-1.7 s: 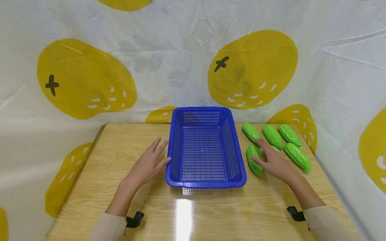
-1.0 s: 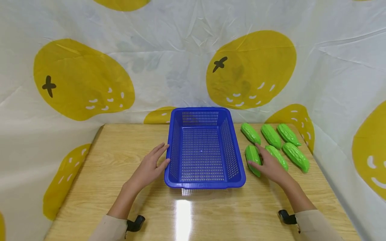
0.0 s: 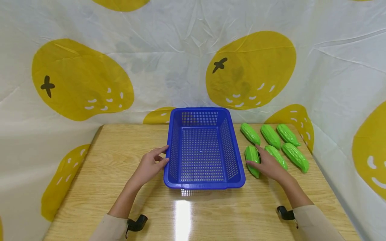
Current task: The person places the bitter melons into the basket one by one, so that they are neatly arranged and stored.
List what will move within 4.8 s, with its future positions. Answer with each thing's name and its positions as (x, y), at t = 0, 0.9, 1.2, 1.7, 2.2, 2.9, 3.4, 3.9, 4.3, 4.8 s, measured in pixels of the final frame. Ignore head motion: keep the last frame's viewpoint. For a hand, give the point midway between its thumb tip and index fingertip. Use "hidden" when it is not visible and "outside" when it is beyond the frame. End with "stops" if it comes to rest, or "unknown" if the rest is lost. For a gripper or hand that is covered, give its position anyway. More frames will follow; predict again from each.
green bitter melon: (253, 161) (252, 156) (254, 153) (257, 144) (257, 137) (243, 129) (230, 126) (215, 126) (205, 132) (198, 141)
right hand: (256, 153) (257, 150) (258, 147) (261, 139) (260, 132) (246, 122) (231, 120) (215, 121) (205, 129) (197, 138)

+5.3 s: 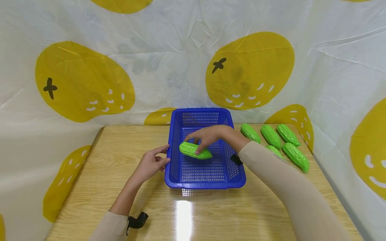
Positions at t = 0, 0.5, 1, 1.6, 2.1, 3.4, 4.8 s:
green bitter melon: (195, 151) (194, 161) (194, 169) (194, 173) (193, 176) stops
right hand: (193, 149) (192, 161) (191, 170) (195, 175) (196, 178) (196, 175) (198, 164)

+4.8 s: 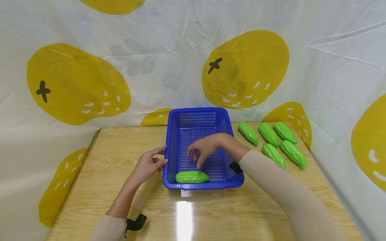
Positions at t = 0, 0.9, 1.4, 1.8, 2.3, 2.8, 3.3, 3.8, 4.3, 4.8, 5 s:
green bitter melon: (274, 157) (274, 157) (274, 157) (274, 157) (274, 157) (272, 157) (273, 156) (273, 155) (273, 152) (270, 142) (267, 138)
right hand: (196, 164) (225, 142) (252, 138) (267, 141) (274, 148) (277, 151) (276, 154) (276, 155) (277, 151) (274, 140) (271, 136)

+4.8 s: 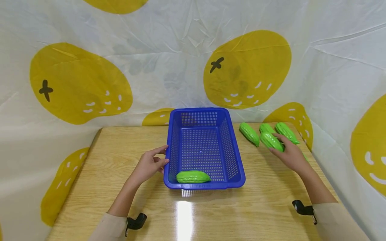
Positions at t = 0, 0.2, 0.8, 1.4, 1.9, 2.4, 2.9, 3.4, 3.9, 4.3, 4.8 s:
green bitter melon: (272, 142) (269, 138) (249, 125) (231, 125) (217, 132) (210, 138) (202, 145) (198, 150) (195, 156) (194, 160) (193, 162)
right hand: (276, 140) (273, 136) (254, 124) (235, 124) (219, 131) (211, 138) (202, 146) (197, 152) (194, 157) (193, 161) (193, 164)

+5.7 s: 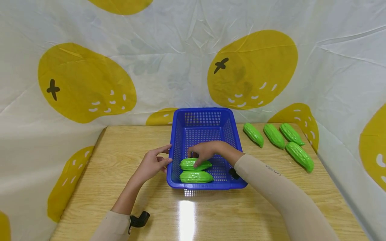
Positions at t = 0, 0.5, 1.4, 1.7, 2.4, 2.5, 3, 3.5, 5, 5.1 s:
right hand: (195, 164) (194, 164) (203, 147) (213, 139) (255, 133) (262, 133) (289, 138) (302, 144) (304, 151) (305, 150)

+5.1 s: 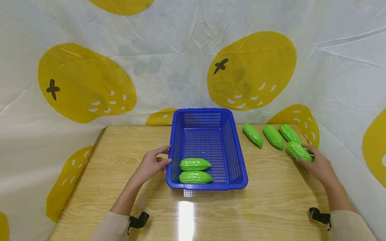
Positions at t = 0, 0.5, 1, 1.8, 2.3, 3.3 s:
green bitter melon: (299, 151) (293, 140) (277, 136) (246, 122) (229, 122) (206, 128)
right hand: (304, 151) (297, 140) (281, 133) (249, 120) (231, 120) (207, 126)

